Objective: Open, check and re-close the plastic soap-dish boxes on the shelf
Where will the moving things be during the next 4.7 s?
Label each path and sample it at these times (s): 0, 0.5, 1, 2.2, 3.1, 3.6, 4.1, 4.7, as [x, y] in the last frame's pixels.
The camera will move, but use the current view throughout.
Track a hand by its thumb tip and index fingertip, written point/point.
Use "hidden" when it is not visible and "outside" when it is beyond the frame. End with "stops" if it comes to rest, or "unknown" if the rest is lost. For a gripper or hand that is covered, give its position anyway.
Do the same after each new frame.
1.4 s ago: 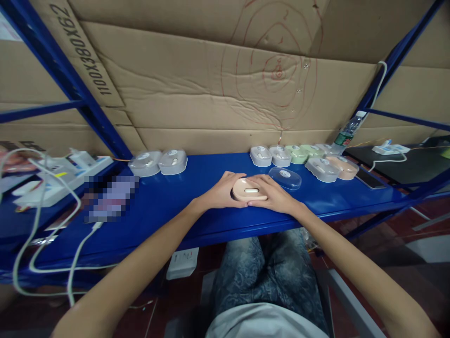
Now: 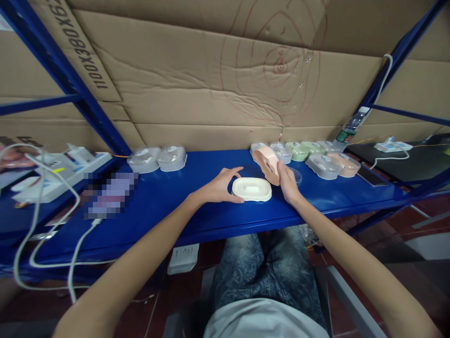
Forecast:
peach soap-dish slotted tray: [267, 164] [262, 165] [255, 173] [253, 183] [251, 188] [252, 187] [256, 189] [255, 189]
clear oval soap-dish lid: [295, 176] [295, 176] [295, 176] [295, 176] [295, 176] [279, 172] [261, 180] [257, 184]
right hand: [280, 161]/[267, 167] [271, 165]/[266, 167] [262, 174]/[262, 168] [252, 192]/[254, 175] [262, 181]/[263, 165] [274, 178]/[276, 165] [258, 194]/[253, 173] [252, 200]/[247, 179]

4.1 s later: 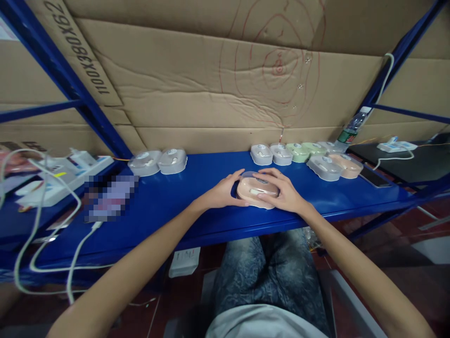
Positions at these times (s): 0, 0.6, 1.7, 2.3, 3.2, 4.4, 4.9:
peach soap-dish slotted tray: [256, 192] [255, 192] [254, 191] [254, 191] [254, 191] [286, 177] [302, 171]
clear oval soap-dish lid: [258, 185] [255, 188] [254, 188] [255, 189] [255, 188] [286, 174] [302, 168]
left hand: [250, 206]/[246, 169] [249, 206]/[247, 170] [250, 204]/[252, 172] [250, 204]/[252, 172] [250, 204]/[252, 172] [249, 202]/[249, 170] [240, 183]/[236, 165]
right hand: [258, 197]/[252, 176] [252, 203]/[247, 182] [252, 202]/[248, 181] [251, 202]/[249, 181] [252, 202]/[249, 181] [284, 182]/[288, 169] [299, 172]/[306, 161]

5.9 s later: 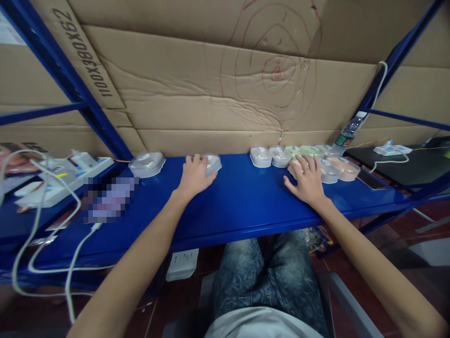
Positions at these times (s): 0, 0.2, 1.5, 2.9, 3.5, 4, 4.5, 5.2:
grey soap-dish slotted tray: [210, 165] [237, 181] [247, 194] [248, 193] [248, 192] [250, 192] [252, 189] [266, 164]
cream soap-dish base: hidden hidden hidden hidden hidden hidden [253, 204] [248, 195]
clear oval soap-dish lid: [210, 161] [237, 176] [254, 182] [265, 177] stops
left hand: [216, 173]/[210, 161] [236, 181]/[236, 177] [248, 208]/[245, 163] [247, 210]/[249, 177] [247, 210]/[247, 172] [248, 210]/[245, 169] [249, 211]/[244, 167] [244, 208]/[244, 168]
right hand: [285, 177]/[286, 162] [259, 194]/[259, 170] [255, 191]/[252, 172] [252, 209]/[249, 182] [253, 205]/[247, 184] [255, 202]/[249, 186] [255, 199]/[252, 182] [273, 176]/[273, 164]

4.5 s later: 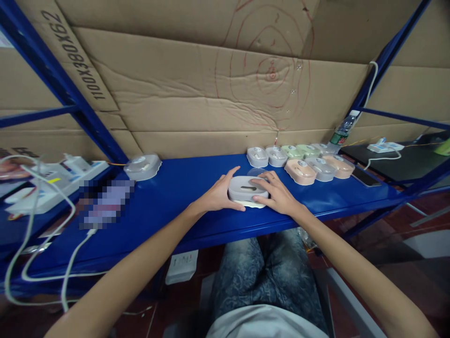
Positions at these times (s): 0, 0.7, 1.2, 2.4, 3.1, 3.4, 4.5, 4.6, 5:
grey soap-dish slotted tray: [248, 189] [262, 163] [265, 162] [267, 165] [270, 164] [273, 162] [251, 194] stops
cream soap-dish base: [250, 204] [245, 195] [245, 194] [242, 192] [242, 193] [242, 193] hidden hidden hidden
left hand: [246, 211]/[240, 167] [241, 208]/[241, 168] [241, 207]/[241, 169] [238, 205]/[240, 170] [238, 206]/[240, 171] [237, 206]/[239, 171] [245, 211]/[245, 173] [245, 212]/[247, 177] [244, 212]/[249, 184]
right hand: [252, 199]/[249, 182] [270, 175]/[270, 164] [274, 173]/[272, 163] [275, 177]/[275, 167] [278, 176]/[277, 166] [280, 174]/[277, 165] [256, 209]/[252, 190] [256, 209]/[252, 190] [269, 180]/[266, 171]

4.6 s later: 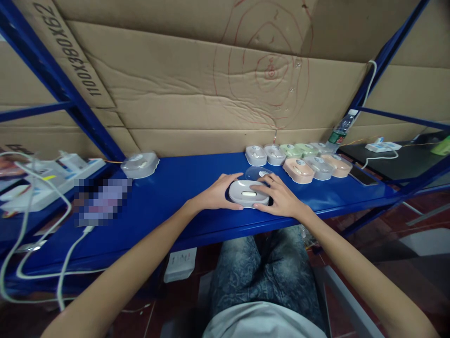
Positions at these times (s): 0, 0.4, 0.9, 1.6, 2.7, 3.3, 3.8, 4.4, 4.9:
grey soap-dish slotted tray: [248, 192] [248, 193] [246, 192] [249, 192] [250, 192] [250, 190] [250, 191] [250, 189] [272, 176]
clear oval soap-dish lid: [259, 174] [260, 174] [261, 177] [250, 184] [251, 187] [251, 187] [251, 186] [250, 186] [272, 172]
left hand: [243, 210]/[245, 175] [242, 210]/[247, 183] [239, 208]/[244, 179] [242, 207]/[241, 169] [243, 205]/[241, 170] [243, 204]/[242, 171] [243, 204]/[243, 171] [243, 202]/[243, 170] [232, 185]/[227, 165]
right hand: [255, 207]/[250, 188] [267, 179]/[264, 170] [263, 186]/[263, 175] [261, 195]/[255, 179] [257, 201]/[250, 185] [257, 200]/[251, 184] [257, 199]/[250, 183] [256, 203]/[250, 182] [268, 182]/[273, 168]

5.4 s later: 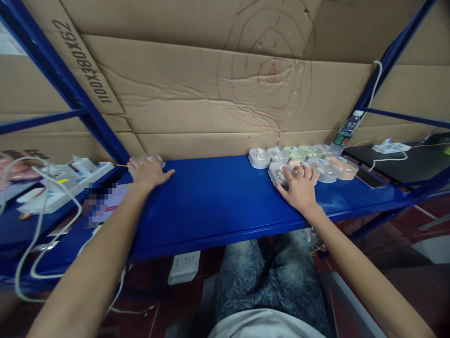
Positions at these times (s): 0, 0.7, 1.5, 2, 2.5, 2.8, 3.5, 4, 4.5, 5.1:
grey soap-dish slotted tray: [146, 166] [215, 177] [233, 194] [233, 194] [226, 184] [221, 178] [223, 183] [224, 183] [229, 166] [225, 179]
clear oval soap-dish lid: [146, 162] [215, 174] [232, 189] [239, 185] [260, 184] [248, 199] [250, 204] stops
left hand: [182, 168]/[165, 161] [219, 185]/[216, 175] [234, 197]/[235, 183] [236, 208]/[233, 171] [228, 193]/[224, 171] [224, 188]/[215, 168] [228, 197]/[222, 169] [228, 197]/[220, 169] [228, 197]/[218, 166] [225, 197]/[217, 167]
right hand: [277, 181]/[283, 169] [275, 183]/[279, 167] [234, 209]/[232, 176] [244, 194]/[243, 175] [258, 195]/[257, 177] [253, 213]/[246, 192] [227, 197]/[223, 173] [226, 193]/[223, 175] [232, 169]/[233, 162] [227, 186]/[226, 170]

